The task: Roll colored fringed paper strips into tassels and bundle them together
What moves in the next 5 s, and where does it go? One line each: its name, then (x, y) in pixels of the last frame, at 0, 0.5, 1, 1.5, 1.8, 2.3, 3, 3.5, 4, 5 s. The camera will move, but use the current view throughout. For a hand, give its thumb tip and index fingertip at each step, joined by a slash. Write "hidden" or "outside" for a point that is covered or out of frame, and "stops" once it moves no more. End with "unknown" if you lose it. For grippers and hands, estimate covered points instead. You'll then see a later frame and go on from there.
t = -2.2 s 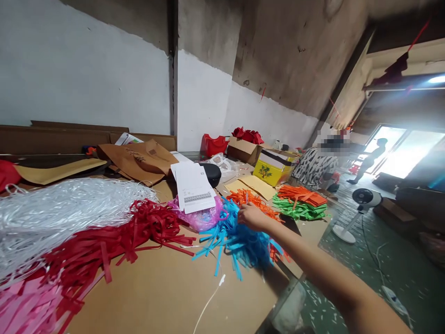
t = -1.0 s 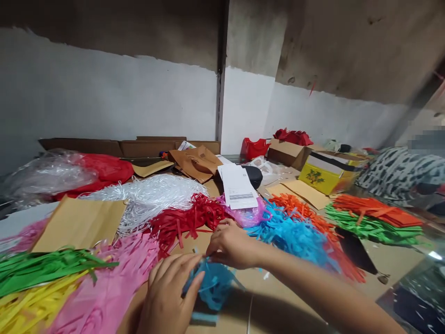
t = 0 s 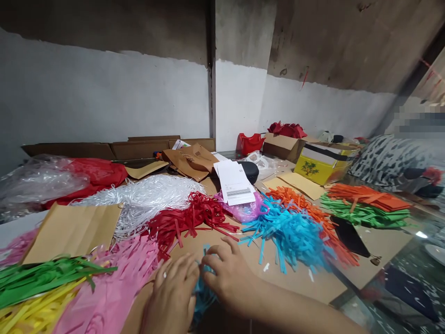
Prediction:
blue fringed paper sheet: (203, 289) (178, 285) (189, 293) (199, 299) (203, 295) (205, 293) (200, 288) (202, 288) (204, 283) (204, 283)
left hand: (178, 292)/(197, 269) (154, 307)/(172, 277) unknown
right hand: (205, 277)/(201, 275) (151, 320)/(146, 315) (255, 239)/(257, 223) (216, 285)/(227, 289) (213, 282)/(220, 283) (214, 293)/(211, 278) (216, 282)/(219, 282) (215, 273)/(220, 275) (214, 275)/(213, 277) (217, 274)/(218, 272)

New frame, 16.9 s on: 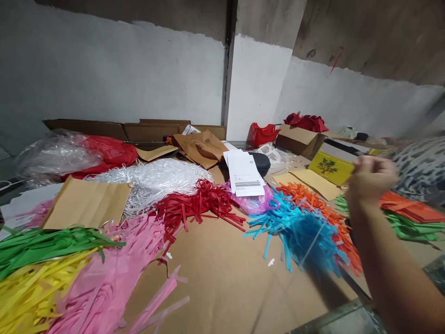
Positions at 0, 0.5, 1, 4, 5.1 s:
red fringed paper sheet: hidden (197, 204) (197, 201) (216, 276) (220, 272)
thin white ribbon: (307, 253) hidden hidden (280, 255) (280, 255)
right hand: (353, 156)/(329, 173) (202, 210)/(204, 211) (201, 195)/(205, 192) (233, 278)/(237, 284) (230, 273)/(229, 268)

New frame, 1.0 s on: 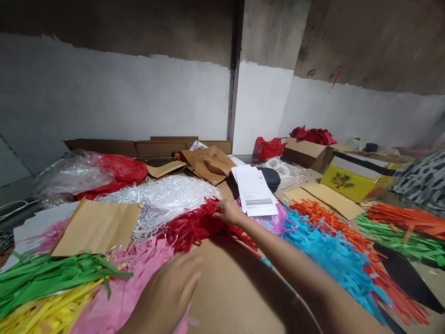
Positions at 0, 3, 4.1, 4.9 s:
red fringed paper sheet: (209, 221) (234, 317) (238, 310) (234, 301)
right hand: (213, 214)/(217, 211) (255, 320)/(258, 328) (250, 313)/(248, 305) (247, 291)/(254, 296)

